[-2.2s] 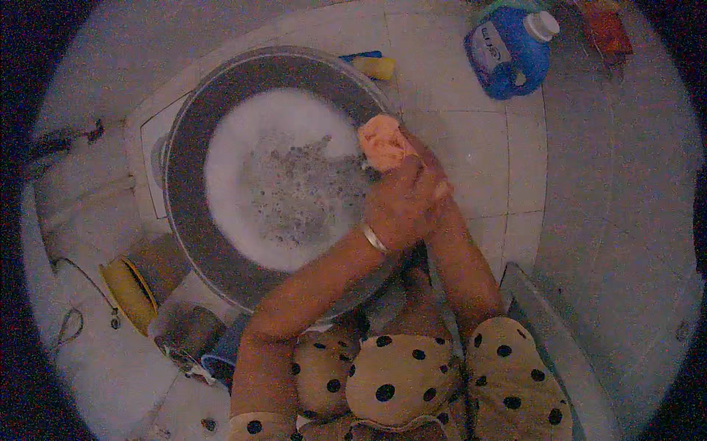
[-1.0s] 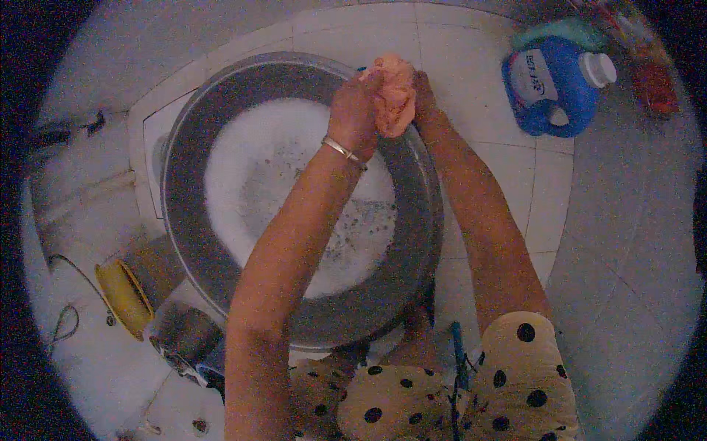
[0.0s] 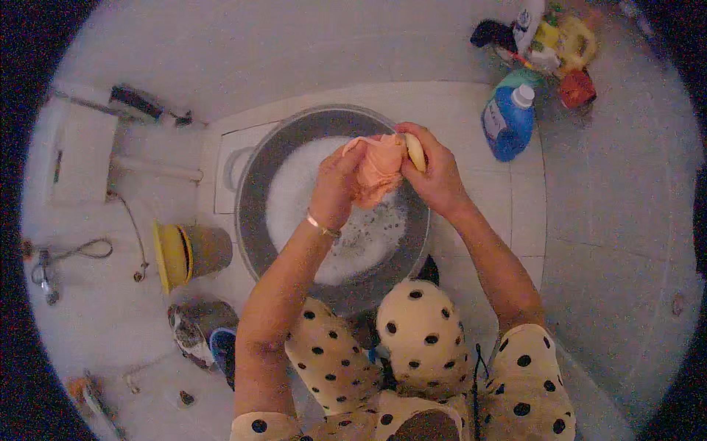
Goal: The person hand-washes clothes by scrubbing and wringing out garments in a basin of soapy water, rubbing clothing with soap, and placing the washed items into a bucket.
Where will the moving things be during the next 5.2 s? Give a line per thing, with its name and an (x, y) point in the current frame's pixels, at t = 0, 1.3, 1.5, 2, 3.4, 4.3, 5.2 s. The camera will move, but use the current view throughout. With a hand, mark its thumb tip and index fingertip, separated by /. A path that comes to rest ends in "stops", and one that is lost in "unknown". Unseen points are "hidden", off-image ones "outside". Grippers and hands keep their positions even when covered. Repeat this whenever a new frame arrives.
peach-colored garment: (376, 169) (348, 285) (351, 287) (361, 299) (368, 290) (370, 209) (348, 400)
yellow soap bar: (414, 151) (386, 271) (390, 275) (390, 260) (365, 252) hidden hidden
blue soap dish: (414, 133) (414, 133) (414, 133) (414, 133) (414, 133) hidden (393, 337)
left hand: (363, 143)/(372, 140) (315, 268)/(334, 261) (316, 268)/(331, 263) (341, 283)/(364, 273) (326, 256)/(351, 253) (371, 203)/(369, 196) (344, 393)/(347, 388)
right hand: (406, 153)/(404, 124) (364, 263)/(355, 253) (369, 268)/(359, 255) (373, 244)/(367, 228) (348, 263)/(357, 250) (349, 152)/(352, 151) (375, 361)/(380, 356)

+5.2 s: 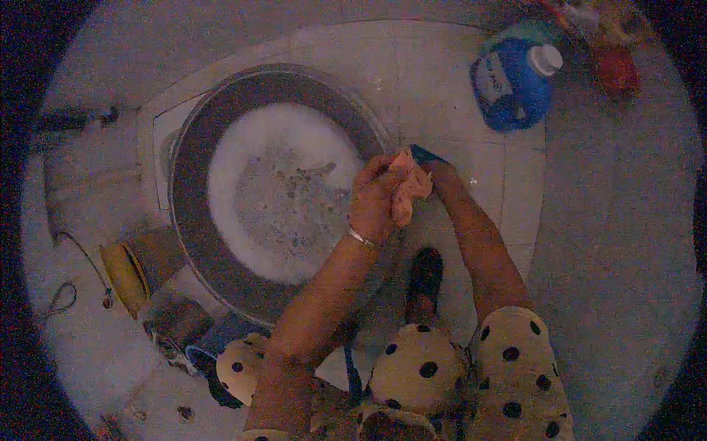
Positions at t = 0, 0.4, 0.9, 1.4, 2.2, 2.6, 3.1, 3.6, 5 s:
peach-colored garment: (409, 187) (362, 256) (460, 145) (417, 136) (361, 137) (351, 152) (356, 184) (345, 191) (346, 177)
yellow soap bar: hidden hidden (502, 109) (437, 116) (412, 95) (400, 85) stops
blue soap dish: (426, 155) (419, 169) (401, 90) stops
left hand: (401, 163)/(402, 160) (364, 226)/(365, 214) (445, 102)/(442, 99) (417, 117)/(417, 118) (343, 127)/(345, 111) (336, 126)/(334, 121) (377, 164)/(374, 166) (335, 158)/(336, 163) (343, 151)/(348, 159)
right hand: (416, 174)/(420, 168) (431, 186)/(435, 162) (491, 126)/(509, 109) (431, 119)/(439, 109) (364, 83)/(379, 92) (346, 108)/(348, 116) (372, 157)/(359, 160) (331, 167)/(332, 176) (359, 142)/(355, 150)

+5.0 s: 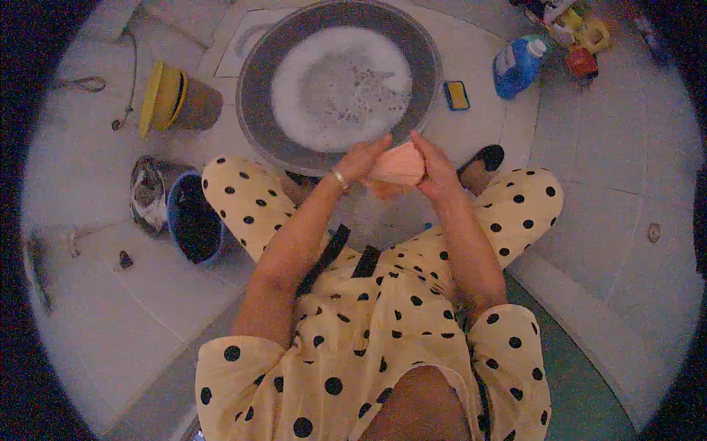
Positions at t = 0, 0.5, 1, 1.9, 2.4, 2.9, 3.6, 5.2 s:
peach-colored garment: (395, 168) (423, 184) (415, 174) (399, 151) hidden hidden hidden (385, 123)
left hand: (399, 143)/(398, 152) (409, 147)/(408, 142) (430, 163)/(423, 154) (388, 134)/(391, 133) (408, 148)/(399, 148) (424, 139)/(414, 150) (409, 144)/(403, 143) (383, 122)/(380, 125)
right hand: (426, 138)/(417, 144) (395, 165)/(393, 157) (420, 150)/(411, 156) (422, 134)/(409, 132) (410, 144)/(388, 140) (403, 154)/(396, 147) (393, 141)/(378, 142) (386, 120)/(374, 127)

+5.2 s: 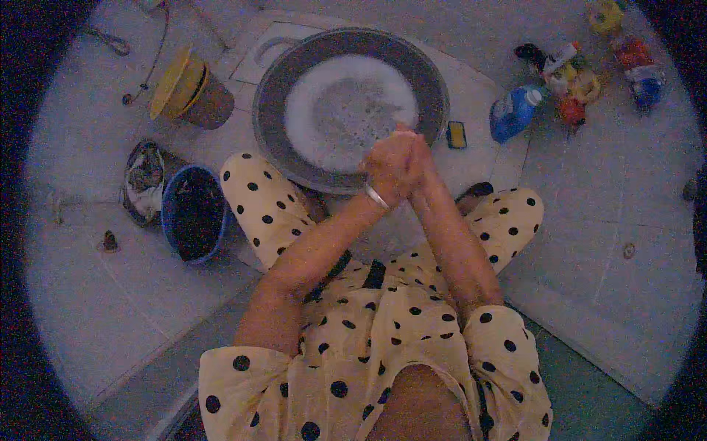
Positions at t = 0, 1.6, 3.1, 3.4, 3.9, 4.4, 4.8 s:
peach-colored garment: (400, 132) (359, 170) (372, 201) (393, 188) (394, 222) (382, 190) (390, 198)
left hand: (401, 130)/(395, 134) (402, 132)/(395, 138) (419, 192)/(416, 183) (385, 164)/(385, 159) (402, 193)/(398, 190) (379, 183)/(382, 179) (421, 215)/(419, 204)
right hand: (400, 130)/(387, 136) (384, 149)/(378, 144) (404, 169)/(387, 172) (400, 178)/(387, 181) (389, 191)/(382, 192) (409, 180)/(402, 179) (395, 192)/(388, 191)

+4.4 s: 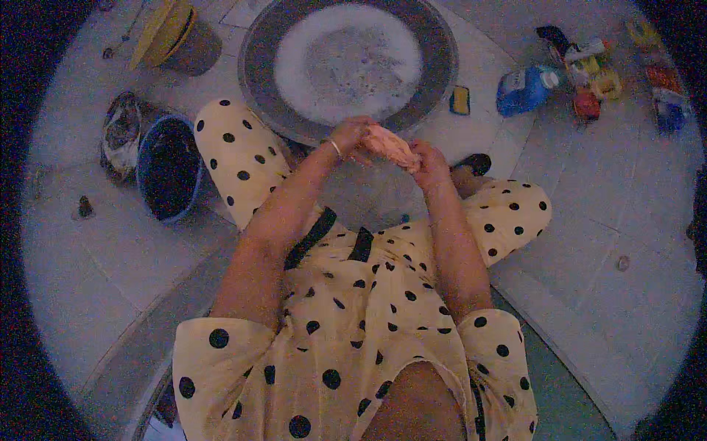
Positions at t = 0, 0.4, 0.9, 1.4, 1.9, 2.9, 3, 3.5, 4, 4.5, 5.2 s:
peach-colored garment: (391, 148) (398, 158) (407, 173) (400, 149) (406, 171) (414, 142) (413, 143) (405, 138) (406, 149) (396, 139) (375, 55)
left hand: (390, 140)/(393, 137) (429, 183)/(429, 171) (409, 157)/(402, 146) (426, 183)/(424, 173) (415, 169)/(405, 162) (419, 149)/(411, 145) (415, 145)/(408, 141) (413, 148)/(411, 141) (416, 154)/(407, 149) (387, 129)/(393, 141) (363, 29)/(357, 22)
right hand: (421, 143)/(414, 141) (404, 153)/(398, 150) (428, 146)/(427, 149) (411, 152)/(395, 143) (412, 141)/(404, 144) (420, 134)/(402, 134) (421, 132)/(403, 132) (404, 139)/(393, 133) (406, 141)/(395, 140) (417, 125)/(410, 120) (427, 17)/(423, 8)

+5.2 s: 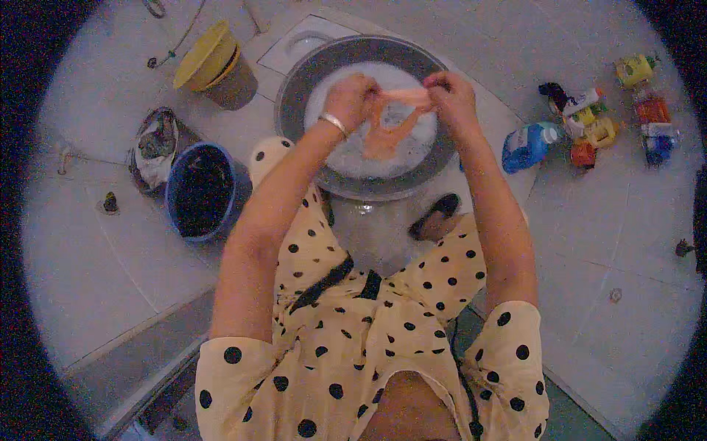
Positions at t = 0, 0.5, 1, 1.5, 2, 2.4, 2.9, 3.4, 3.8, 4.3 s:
peach-colored garment: (392, 121) (367, 117) (373, 130) (391, 135) (383, 132) (376, 129) (394, 139) (372, 141) (392, 130) (388, 128)
left hand: (383, 99)/(378, 92) (344, 131)/(344, 129) (372, 153)/(365, 149) (411, 139)/(408, 129) (350, 125)/(345, 119) (362, 127)/(351, 118) (389, 127)/(380, 123) (355, 140)/(350, 133) (409, 140)/(403, 133) (347, 121)/(335, 110)
right hand: (432, 89)/(429, 80) (396, 142)/(397, 140) (384, 164)/(387, 165) (391, 124)/(383, 126) (393, 132)/(393, 132) (403, 124)/(401, 127) (399, 130)/(398, 131) (403, 141)/(405, 139) (378, 116)/(378, 118) (411, 125)/(416, 125)

